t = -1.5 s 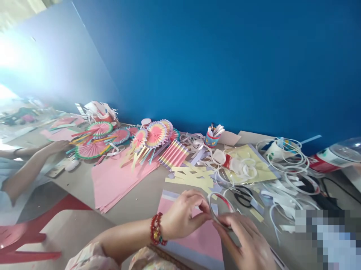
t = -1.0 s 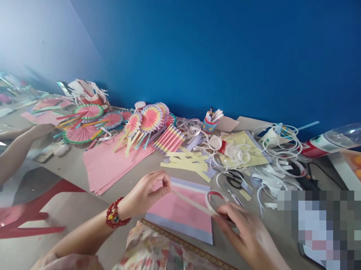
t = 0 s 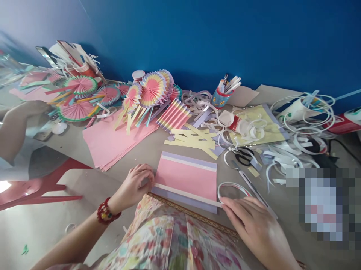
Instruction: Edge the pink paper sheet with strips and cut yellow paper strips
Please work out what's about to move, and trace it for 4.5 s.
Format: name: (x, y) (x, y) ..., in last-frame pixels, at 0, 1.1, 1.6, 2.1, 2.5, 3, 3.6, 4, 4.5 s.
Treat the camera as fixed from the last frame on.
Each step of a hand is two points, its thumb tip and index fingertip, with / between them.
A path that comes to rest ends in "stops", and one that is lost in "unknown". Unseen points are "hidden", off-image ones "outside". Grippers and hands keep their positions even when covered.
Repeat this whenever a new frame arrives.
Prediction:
left hand: (152, 180)/(152, 184) (151, 183)/(153, 185) (151, 183)/(153, 185) (152, 183)/(152, 186) (151, 183)/(152, 185) (150, 183)/(152, 185) (151, 183)/(152, 185) (148, 180)/(150, 180) (189, 225)/(205, 207)
right hand: (230, 206)/(222, 202) (226, 208)/(218, 209) (226, 208)/(218, 210) (227, 207)/(220, 212) (228, 209)/(219, 211) (227, 210)/(219, 211) (227, 209)/(218, 210) (224, 206)/(218, 207) (223, 201)/(218, 202)

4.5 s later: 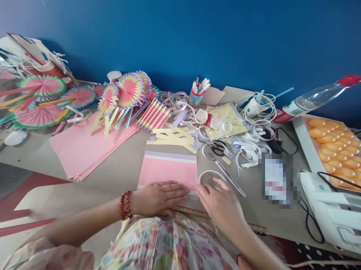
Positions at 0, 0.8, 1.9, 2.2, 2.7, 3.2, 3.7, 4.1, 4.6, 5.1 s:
pink paper sheet with purple borders: (169, 173) (166, 167) (167, 164) (167, 164) (170, 163) (180, 167) (180, 167) (171, 166) (171, 172) (167, 170)
roll of white double-sided tape: (212, 181) (211, 174) (210, 172) (221, 171) (221, 171) (210, 178) (257, 150) (256, 146) stops
left hand: (175, 218)/(188, 197) (186, 207)/(194, 190) (185, 214)/(192, 191) (183, 214)/(193, 191) (189, 205)/(201, 190) (205, 185)/(211, 173) (173, 159)/(173, 161) (165, 187)/(176, 173) (163, 178)/(167, 156) (152, 169)/(153, 148)
right hand: (203, 190)/(200, 191) (200, 181)/(198, 183) (204, 184)/(197, 185) (216, 184)/(211, 182) (224, 183)/(221, 178) (205, 189)/(208, 170) (244, 165)/(239, 155) (214, 166)/(213, 149) (187, 187)/(184, 168) (185, 177)/(187, 158)

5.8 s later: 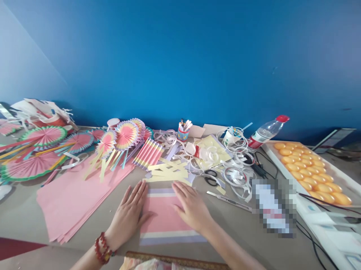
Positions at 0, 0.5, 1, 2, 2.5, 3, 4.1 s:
pink paper sheet with purple borders: (168, 215) (174, 227) (182, 235) (180, 235) (181, 230) (180, 225) (174, 227)
curled white backing scrap: (199, 179) (199, 179) (199, 179) (196, 170) (211, 147) hidden hidden
left hand: (152, 210)/(149, 186) (156, 209)/(156, 187) (159, 200)/(159, 202) (155, 201)/(152, 209) (156, 201)/(154, 209) (156, 199)/(155, 206) (160, 202)/(162, 206)
right hand: (175, 203)/(172, 186) (173, 206)/(172, 195) (170, 199)/(167, 198) (202, 176)/(195, 171) (217, 143)/(215, 143) (200, 151)/(197, 150) (171, 199)/(165, 202)

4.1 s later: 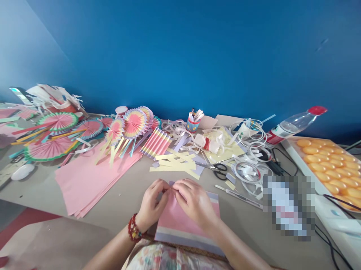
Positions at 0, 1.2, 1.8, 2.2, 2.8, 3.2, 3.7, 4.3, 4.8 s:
pink paper sheet with purple borders: (185, 221) (189, 219) (189, 219) (190, 220) (189, 219) (188, 198) (179, 198) (184, 202) (188, 204)
white tape backing strip: (213, 200) (212, 195) (213, 194) (213, 194) (214, 195) (201, 176) hidden hidden hidden
left hand: (167, 191)/(169, 196) (168, 192)/(170, 197) (169, 192)/(171, 197) (169, 193)/(171, 198) (170, 193)/(171, 198) (159, 184)/(159, 190) (153, 181)/(153, 186) (157, 184)/(159, 187) (161, 190)/(164, 191)
right hand: (178, 190)/(172, 192) (180, 191)/(173, 193) (179, 191)/(173, 193) (179, 190)/(173, 194) (181, 191)/(176, 194) (215, 173)/(213, 175) unknown

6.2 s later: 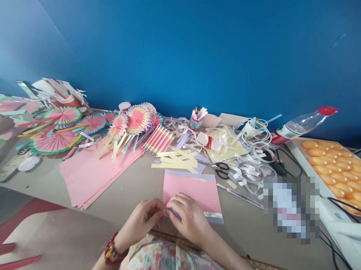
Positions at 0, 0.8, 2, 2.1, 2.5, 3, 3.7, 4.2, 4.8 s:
pink paper sheet with purple borders: (193, 194) (190, 193) (190, 194) (190, 194) (189, 191) (178, 194) (181, 208) (184, 199) (184, 200)
white tape backing strip: (212, 214) (210, 211) (208, 210) (208, 210) (176, 200) (206, 171) (230, 148) hidden hidden
yellow paper strip: hidden hidden hidden hidden hidden hidden hidden (168, 165) (176, 166)
left hand: (164, 212)/(163, 217) (163, 213)/(163, 217) (163, 213)/(163, 218) (163, 212)/(163, 218) (160, 212)/(157, 218) (148, 213)/(146, 223) (147, 212)/(141, 222) (156, 206)/(165, 202) (154, 175)/(159, 168)
right hand: (170, 209)/(168, 213) (170, 209)/(168, 214) (172, 211)/(167, 214) (171, 211)/(168, 214) (186, 199)/(184, 206) unknown

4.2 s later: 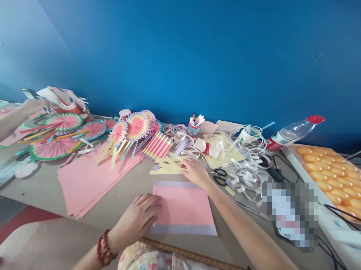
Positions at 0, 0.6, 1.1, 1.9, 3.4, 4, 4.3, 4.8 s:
yellow paper strip: (166, 172) (174, 173) (169, 182) (171, 184) stops
left hand: (154, 214)/(162, 210) (152, 182)/(157, 174) (158, 178)/(157, 181) (155, 179)/(157, 183) stops
right hand: (183, 170)/(181, 169) (184, 171)/(183, 172) (181, 182)/(181, 182) (186, 181)/(184, 181) (186, 186)/(181, 181) stops

